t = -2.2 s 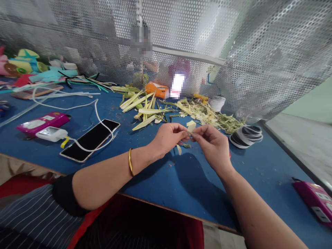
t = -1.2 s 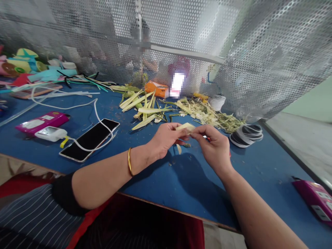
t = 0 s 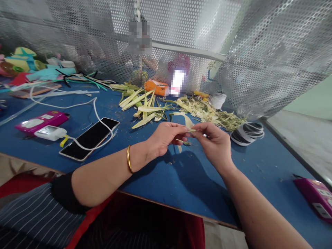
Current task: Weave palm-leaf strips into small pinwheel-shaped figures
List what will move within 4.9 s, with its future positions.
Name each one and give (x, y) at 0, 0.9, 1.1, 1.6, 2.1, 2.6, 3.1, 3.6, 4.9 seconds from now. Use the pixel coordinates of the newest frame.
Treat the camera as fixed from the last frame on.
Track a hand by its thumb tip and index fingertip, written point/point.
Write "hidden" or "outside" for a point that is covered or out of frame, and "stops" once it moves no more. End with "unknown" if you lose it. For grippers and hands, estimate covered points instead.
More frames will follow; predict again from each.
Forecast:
left hand: (189, 129)/(189, 132) (193, 131)/(191, 134) (195, 133)/(191, 135) (190, 131)/(188, 132) stops

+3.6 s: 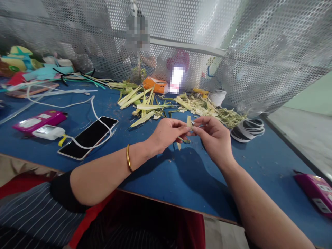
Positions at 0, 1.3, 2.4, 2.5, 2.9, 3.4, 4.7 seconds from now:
right hand: (193, 128)/(195, 125) (193, 128)/(194, 130) stops

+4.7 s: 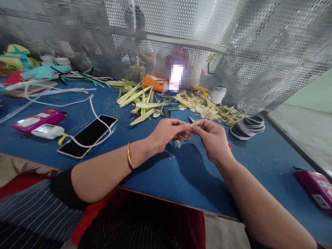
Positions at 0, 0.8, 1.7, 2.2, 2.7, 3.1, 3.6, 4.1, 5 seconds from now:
pale palm-leaf strip: (191, 127) (190, 127) (172, 109) (173, 111) (174, 112) (173, 114) (176, 117) (179, 121) (181, 122)
red and yellow scissors: (229, 145) (229, 145) (197, 124) (193, 131) (193, 132) (193, 131) (200, 135) (203, 138) (203, 138)
left hand: (192, 124)/(191, 130) (189, 124)/(188, 128) (171, 111)/(172, 114) (171, 112)/(173, 115) (172, 113)/(174, 115) (172, 112)/(173, 116) (177, 115)/(176, 120) (181, 118)/(179, 124) (183, 120)/(181, 125)
right hand: (191, 126)/(192, 128) (192, 125)/(191, 127) (191, 131)/(192, 120) (187, 137)/(188, 125) (187, 136)/(184, 128) (187, 132)/(188, 126) (199, 137)/(200, 134) (219, 116)/(217, 118) (223, 125)/(222, 130)

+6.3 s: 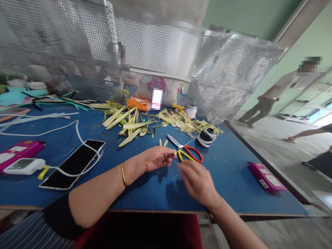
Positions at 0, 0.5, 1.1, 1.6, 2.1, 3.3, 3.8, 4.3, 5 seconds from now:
pale palm-leaf strip: (175, 153) (172, 149) (173, 150) (172, 148) (173, 147) (166, 140) hidden hidden hidden
palm-leaf pinwheel figure: (163, 145) (163, 145) (163, 145) (163, 145) (163, 145) (163, 145) (160, 152) (166, 143) (168, 143)
red and yellow scissors: (184, 150) (190, 157) (205, 169) (200, 163) stops
piece of white thread: (177, 163) (171, 161) (171, 162) (169, 162) (164, 162) (179, 163) stops
left hand: (175, 151)/(175, 155) (173, 148)/(172, 151) (174, 148)/(173, 152) (174, 147)/(173, 150) (176, 144)/(174, 149) (167, 139)/(167, 141) (159, 142)/(160, 143) (164, 132)/(163, 141) (170, 140)/(173, 146)
right hand: (182, 170)/(176, 166) (197, 164)/(191, 152) (204, 163)/(200, 168) (198, 163)/(200, 159) (165, 158)/(166, 155) (166, 141)/(166, 141) (166, 148)/(166, 150) (172, 137)/(173, 139) (174, 136)/(175, 139)

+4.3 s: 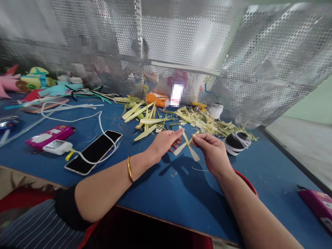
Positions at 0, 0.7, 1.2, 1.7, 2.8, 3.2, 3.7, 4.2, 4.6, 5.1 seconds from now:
left hand: (184, 129)/(181, 140) (190, 140)/(193, 147) (191, 143)/(192, 145) (192, 145)/(193, 149) (189, 145)/(195, 144) (191, 145)/(194, 144) (189, 141)/(190, 142) (189, 147)/(192, 148) (192, 148)/(193, 146) (194, 147)/(190, 143)
right hand: (194, 137)/(194, 139) (196, 136)/(197, 140) (201, 134)/(201, 137) (194, 138)/(195, 141) (191, 143)/(193, 145) (191, 143)/(193, 146) (195, 145)/(189, 142) (191, 144)/(193, 147) (192, 142)/(196, 144) (192, 142)/(195, 136)

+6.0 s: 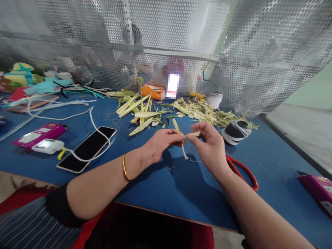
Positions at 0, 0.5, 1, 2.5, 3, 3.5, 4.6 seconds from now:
palm-leaf pinwheel figure: (183, 138) (179, 139) (181, 140) (183, 141) (182, 139) (177, 135) (184, 144)
piece of white thread: (196, 161) (196, 161) (196, 161) (196, 161) (196, 161) (200, 159) (193, 148)
left hand: (187, 138)/(185, 139) (184, 140)/(182, 139) (186, 142)/(185, 141) (186, 145)/(185, 144) (186, 140)/(184, 142) (181, 134)/(180, 137) (189, 142)/(189, 144)
right hand: (189, 135)/(192, 128) (189, 138)/(182, 141) (185, 137)/(186, 143) (187, 138)/(191, 147) (191, 130)/(195, 142) (203, 152)/(206, 155) (196, 139)/(196, 138)

